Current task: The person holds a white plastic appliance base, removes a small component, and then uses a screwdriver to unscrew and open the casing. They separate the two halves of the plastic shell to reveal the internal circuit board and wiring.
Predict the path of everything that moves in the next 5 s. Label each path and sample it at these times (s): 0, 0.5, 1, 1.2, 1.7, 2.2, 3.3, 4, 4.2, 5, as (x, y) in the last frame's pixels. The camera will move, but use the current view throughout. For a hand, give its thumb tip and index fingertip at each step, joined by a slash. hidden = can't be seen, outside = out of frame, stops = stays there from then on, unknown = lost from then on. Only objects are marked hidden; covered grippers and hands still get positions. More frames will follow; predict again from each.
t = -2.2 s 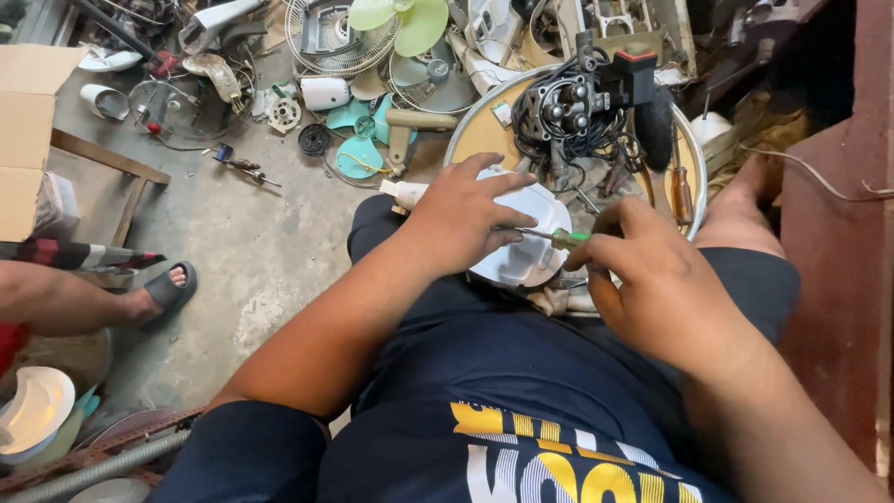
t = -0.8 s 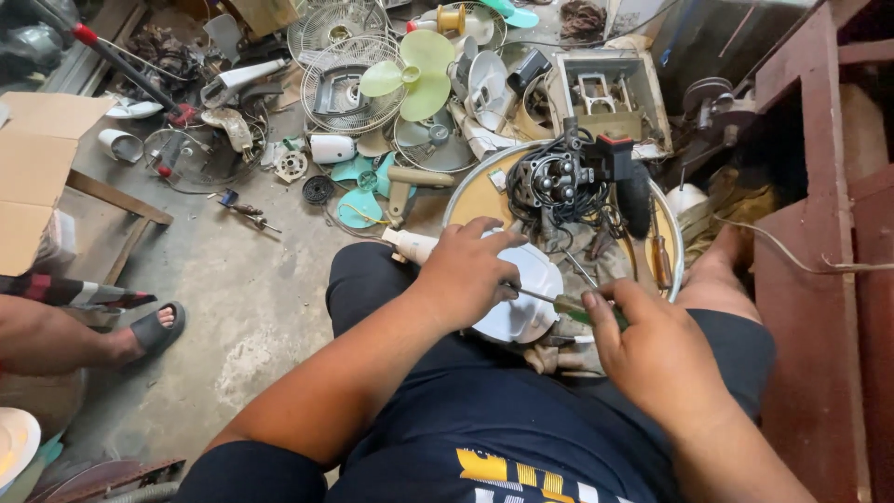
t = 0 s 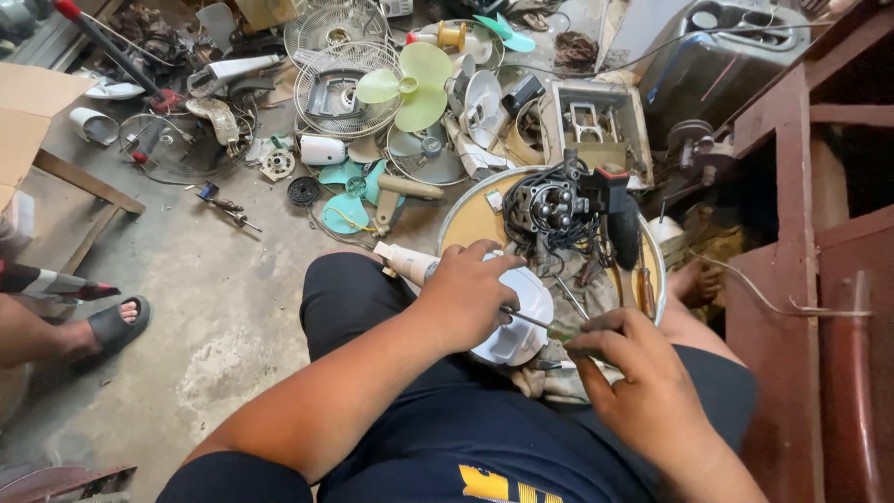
green-handled screwdriver: (559, 333) (569, 330) (580, 335) (572, 336) (562, 342) (562, 350) (568, 341) (574, 335) (580, 339) (590, 327)
left hand: (508, 319)/(513, 311) (526, 323)/(527, 284) (526, 333)/(521, 311) (514, 323)/(521, 312) (512, 323)/(516, 313) (507, 317)/(510, 314) (499, 313)/(508, 313) (507, 314)/(508, 314) stops
right hand: (576, 350)/(573, 341) (585, 351)/(583, 331) (588, 348)/(590, 332) (580, 351)/(588, 327) (573, 359)/(585, 332) (578, 360)/(579, 332) (598, 344)/(596, 343) (589, 342)/(600, 306) (589, 364)/(598, 294) (588, 345)/(591, 306)

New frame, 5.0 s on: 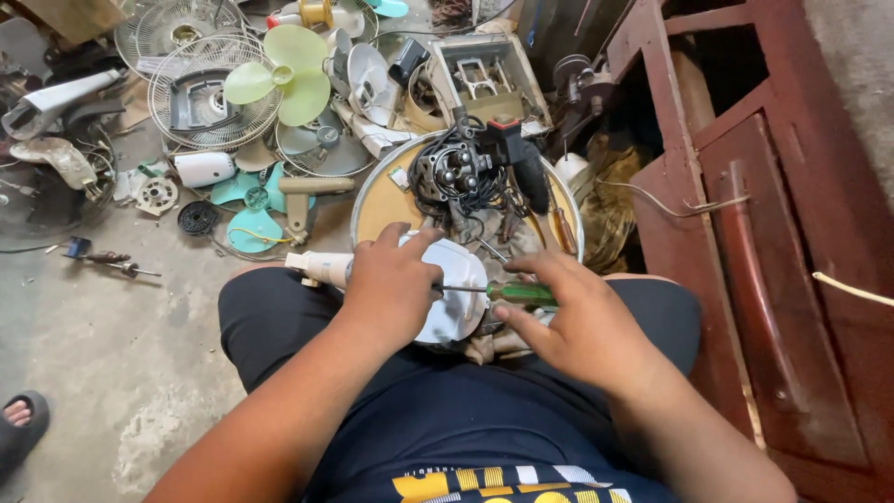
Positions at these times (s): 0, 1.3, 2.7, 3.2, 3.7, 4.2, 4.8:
green-handled screwdriver: (500, 291) (551, 258) (516, 259) (520, 249) (558, 280) (558, 285) (557, 288)
white plastic fan base housing with neck: (335, 270) (333, 271) (326, 264) (322, 262) stops
white oval plastic cover plate: (447, 291) (443, 289) (424, 288) (432, 286) stops
left hand: (431, 296)/(429, 289) (425, 298)/(431, 280) (415, 265)/(418, 231) (437, 283)/(413, 228) (431, 269)/(412, 225) stops
right hand: (508, 305)/(502, 266) (567, 254)/(574, 253) (439, 339)/(435, 259) (540, 264)/(545, 253) (587, 274)/(593, 246) (588, 278)/(594, 256) (587, 280)/(594, 259)

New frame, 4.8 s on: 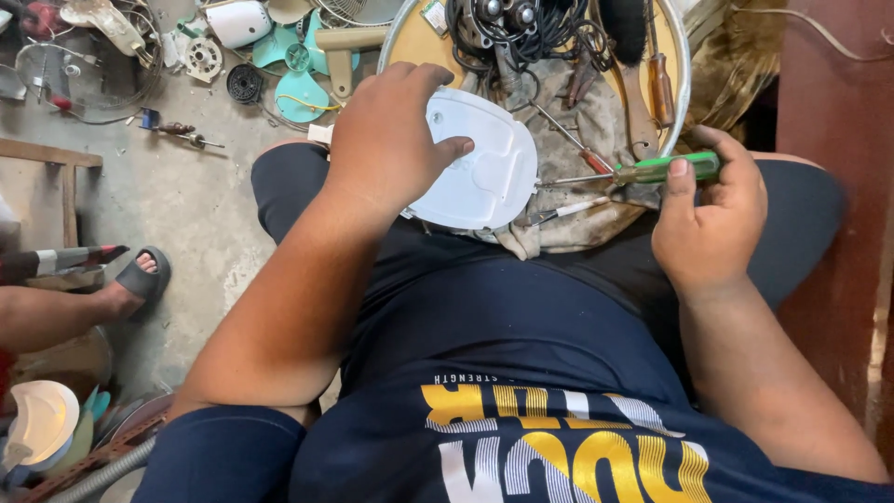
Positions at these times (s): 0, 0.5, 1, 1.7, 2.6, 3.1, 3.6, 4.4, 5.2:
green-handled screwdriver: (634, 173) (627, 191) (635, 191) (625, 190) (620, 188) (609, 191) (594, 211) (623, 182) (622, 176)
white plastic fan base housing with neck: (323, 136) (323, 133) (324, 134) (323, 134) (321, 133) (325, 145) (320, 136) (467, 228) (470, 230)
right hand: (684, 162)/(701, 131) (680, 196)/(680, 166) (695, 188)/(693, 170) (679, 194)/(666, 176) (628, 210)/(646, 167) (626, 188)/(630, 161) (581, 222)/(581, 199) (614, 178)/(619, 171) (603, 194)/(611, 148)

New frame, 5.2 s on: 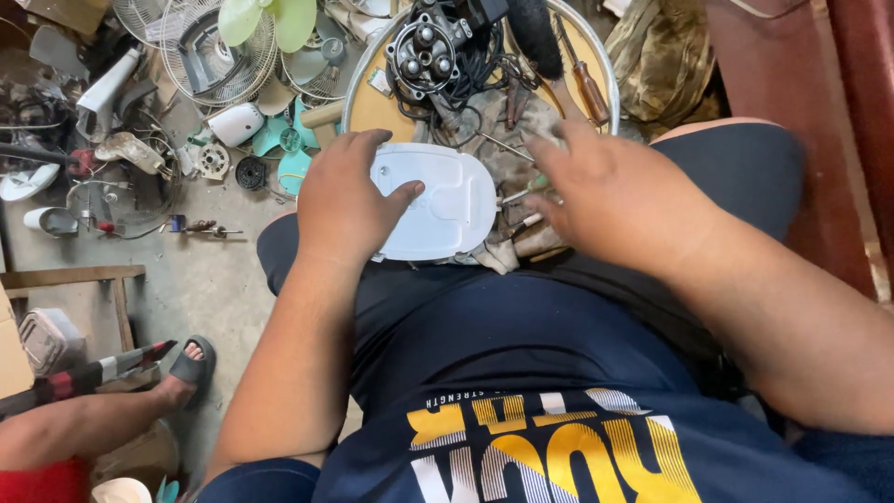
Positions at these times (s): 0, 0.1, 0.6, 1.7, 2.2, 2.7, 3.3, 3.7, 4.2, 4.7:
green-handled screwdriver: (538, 184) (545, 182) (577, 181) (585, 192) (574, 182) (570, 187) (572, 188) (573, 184) stops
white plastic fan base housing with neck: (440, 260) (439, 260) (447, 258) (457, 257) stops
left hand: (417, 186)/(386, 136) (416, 183)/(385, 135) (420, 197)/(415, 157) (441, 242)/(431, 175) (428, 228)/(430, 193) (434, 228)/(429, 192) (431, 227)/(412, 140) (428, 227)/(416, 146) (443, 201)/(410, 142) (441, 193)/(409, 147)
right hand: (541, 201)/(536, 161) (546, 174)/(578, 141) (586, 200)/(587, 164) (572, 200)/(595, 195) (567, 197)/(585, 185) (566, 205)/(566, 181) (558, 214)/(562, 182) (581, 206)/(569, 178) (580, 198)/(574, 177) (579, 209)/(573, 159)

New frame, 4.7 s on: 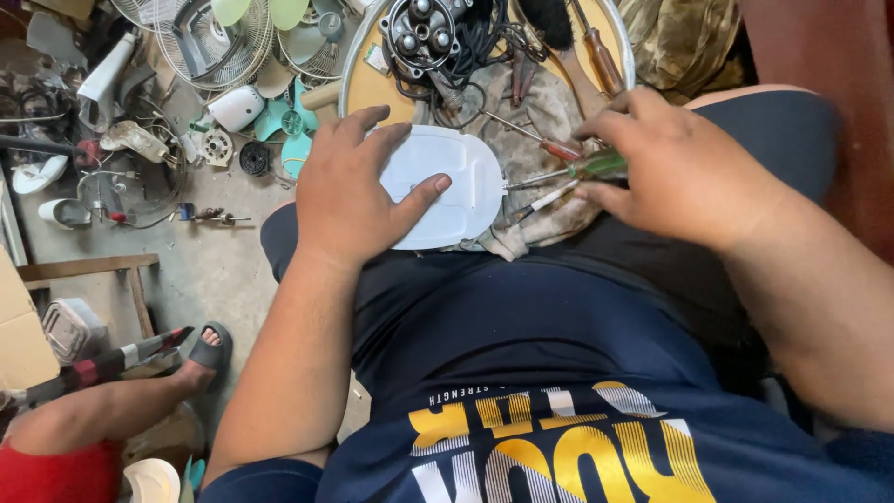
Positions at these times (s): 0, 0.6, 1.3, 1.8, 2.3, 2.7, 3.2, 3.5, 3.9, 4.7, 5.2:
green-handled screwdriver: (578, 169) (537, 131) (465, 164) (465, 164) hidden hidden hidden hidden hidden hidden hidden
white plastic fan base housing with neck: (461, 247) (436, 249) (279, 203) (357, 248) (352, 199) (389, 192) (406, 184) (395, 171) (377, 179) (305, 193) (287, 211)
white oval plastic cover plate: (439, 187) (429, 187) (407, 190) (379, 199) (394, 186) (434, 173) (462, 151) (452, 137) (442, 132) (467, 155) (461, 169)
left hand: (442, 181)/(407, 132) (391, 137)/(374, 114) (369, 140)/(367, 127) (317, 127)/(347, 137) (400, 257)/(353, 120) (443, 249)/(386, 114) (446, 237)/(398, 106) (434, 233)/(375, 96) (407, 239)/(342, 109) (341, 259)/(260, 153) (315, 273)/(247, 165)
right hand: (589, 194)/(584, 139) (560, 148)/(561, 121) (524, 177)/(539, 173) (421, 271)/(370, 141) (429, 249)/(385, 121) (451, 249)/(416, 106) (476, 226)/(441, 69) (468, 210)/(432, 58) (455, 208)/(424, 55) (478, 220)/(441, 117) (468, 233)/(435, 141)

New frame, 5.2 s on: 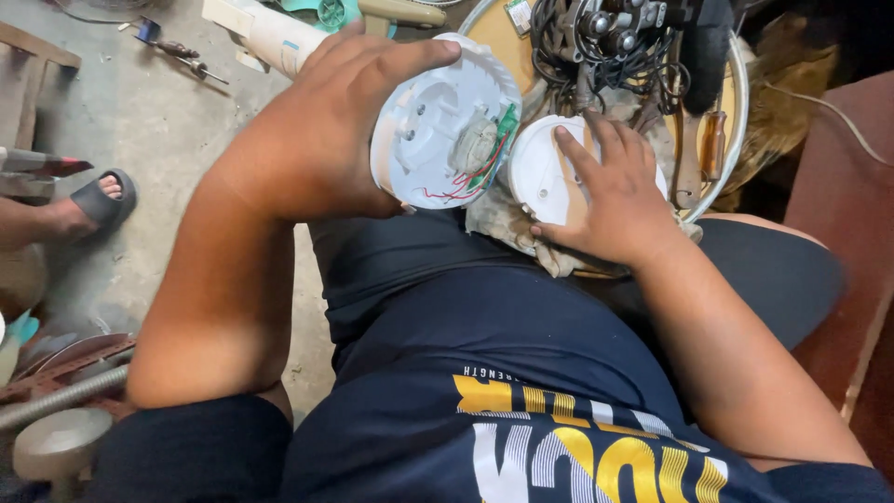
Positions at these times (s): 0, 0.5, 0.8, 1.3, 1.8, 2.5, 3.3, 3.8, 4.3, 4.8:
white plastic fan base housing with neck: (441, 123) (447, 118) (474, 130) (470, 126) (475, 128) (498, 132) (501, 126) (496, 124) (479, 106) (468, 105)
white oval plastic cover plate: (570, 170) (586, 177) (619, 177) (622, 183) (628, 179) (634, 179) (674, 165) (674, 175) (628, 193) (626, 158)
left hand: (414, 201)/(447, 52) (404, 199)/(427, 44) (430, 209)/(444, 50) (420, 211)/(421, 38) (434, 218)/(422, 47) (446, 235)/(420, 44) (425, 249)/(389, 12) (427, 243)/(383, 1) (424, 223)/outside unknown
right hand: (538, 231)/(561, 130) (537, 223)/(557, 145) (548, 199)/(556, 196) (546, 234)/(552, 198) (551, 222)/(554, 195) (598, 251)/(587, 209) (632, 210)/(620, 194) (632, 216)/(617, 198) (640, 170)/(647, 179) (652, 130)/(627, 99)

